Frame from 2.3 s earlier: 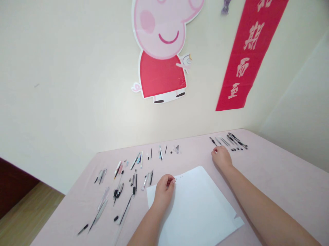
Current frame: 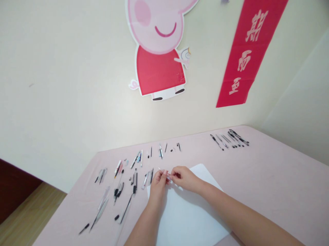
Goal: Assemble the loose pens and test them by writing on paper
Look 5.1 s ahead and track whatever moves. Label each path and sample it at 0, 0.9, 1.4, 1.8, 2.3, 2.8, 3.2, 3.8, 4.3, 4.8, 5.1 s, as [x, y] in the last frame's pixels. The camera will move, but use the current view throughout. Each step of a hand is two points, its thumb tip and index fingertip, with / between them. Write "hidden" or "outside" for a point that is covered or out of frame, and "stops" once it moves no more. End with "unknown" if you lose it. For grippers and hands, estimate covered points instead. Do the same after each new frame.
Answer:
small white pen plunger: hidden [178, 150] [179, 152] [173, 164] [171, 166] [171, 167] [171, 167] hidden hidden hidden hidden
short black pen insert: [177, 144] [177, 144] [177, 144] [177, 144] [177, 144] [177, 144] [177, 144] [177, 144] [177, 145] [178, 151] [177, 158]
right hand: [171, 177]/[173, 181] [176, 151]/[174, 152] [181, 155]/[178, 154] [171, 161]/[172, 161] [169, 167]/[169, 167] [169, 169]/[168, 168] [169, 168]/[168, 167] [184, 146]/[182, 144] [178, 148]/[177, 148] [177, 155]/[178, 157] [176, 160]/[178, 162]

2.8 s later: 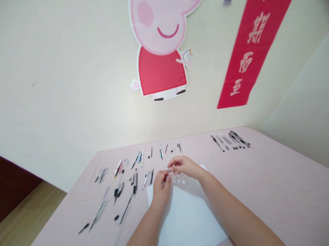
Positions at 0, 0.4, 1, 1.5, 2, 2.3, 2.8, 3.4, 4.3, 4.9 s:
short black pen insert: [178, 146] [178, 146] [178, 146] [178, 146] [178, 152] [178, 159] [182, 161] [172, 165] [171, 171] hidden
right hand: [170, 169]/[168, 168] [170, 168]/[168, 168] [184, 147]/[182, 144] [179, 149]/[177, 149] [178, 156]/[178, 158] [177, 161]/[178, 162] [185, 162]/[183, 161] [173, 166]/[172, 167] [174, 171]/[171, 173] [174, 167]/[172, 168]

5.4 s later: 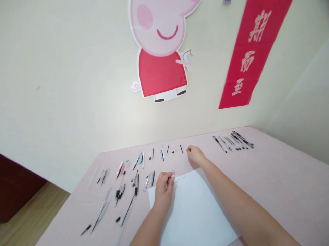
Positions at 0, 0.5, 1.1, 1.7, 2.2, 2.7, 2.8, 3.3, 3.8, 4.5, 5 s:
black ink refill: [181, 148] [181, 147] [175, 151] [177, 158] [174, 159] [170, 169] [170, 169] [170, 169] [170, 169] [171, 167] [171, 166]
right hand: [189, 152]/[186, 152] [180, 149]/[182, 147] [179, 154]/[179, 155] [184, 166]/[178, 160] [177, 155]/[175, 156] [171, 167]/[169, 166] [170, 168]/[169, 167] [171, 168]/[169, 168] [170, 167]/[171, 167] [180, 153]/[178, 153] [179, 151]/[177, 152]

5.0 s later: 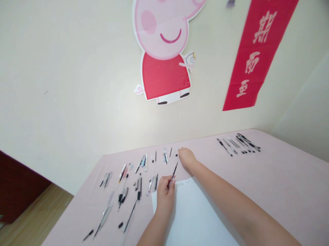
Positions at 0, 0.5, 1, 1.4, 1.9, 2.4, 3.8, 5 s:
clear pen tip section: [179, 152] [183, 161] [182, 160] [182, 159] [180, 161] [180, 160] [188, 159] [182, 165]
right hand: [182, 154]/[180, 155] [183, 162]/[180, 161] [182, 159]/[183, 158] [180, 159]/[181, 157] [179, 161]/[179, 160] [180, 160]/[178, 158] [187, 159]/[188, 159] [180, 166]/[182, 165]

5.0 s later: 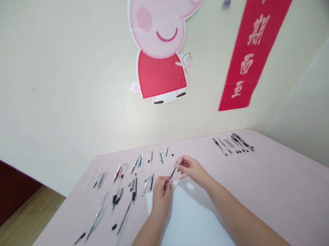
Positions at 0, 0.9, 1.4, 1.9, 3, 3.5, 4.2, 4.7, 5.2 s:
clear pen tip section: [177, 165] [175, 170] [174, 172] [175, 172] [174, 173] [174, 173] [174, 173] [174, 172] [171, 168]
right hand: [176, 166]/[178, 165] [174, 174]/[171, 166] [176, 167]/[172, 166] [177, 166]/[176, 169] [177, 167]/[176, 168] [177, 167]/[174, 167] [176, 166]/[172, 166] [176, 166]/[172, 166] [176, 174]/[166, 167]

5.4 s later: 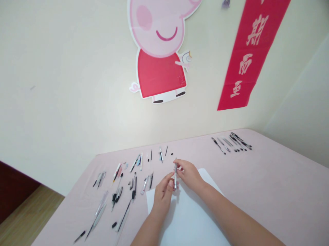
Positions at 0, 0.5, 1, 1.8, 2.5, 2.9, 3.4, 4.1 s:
clear pen barrel: [175, 182] [178, 178] [186, 163] [196, 172] [193, 174] stops
clear pen tip section: [176, 167] [177, 167] [181, 161] [185, 176] stops
left hand: [172, 181]/[175, 174] [182, 190]/[184, 180] [180, 189]/[176, 173] [171, 191]/[178, 189] stops
right hand: [179, 170]/[172, 163] [181, 171]/[173, 164] [180, 165]/[178, 163] [183, 179]/[182, 179] [182, 180]/[181, 182] stops

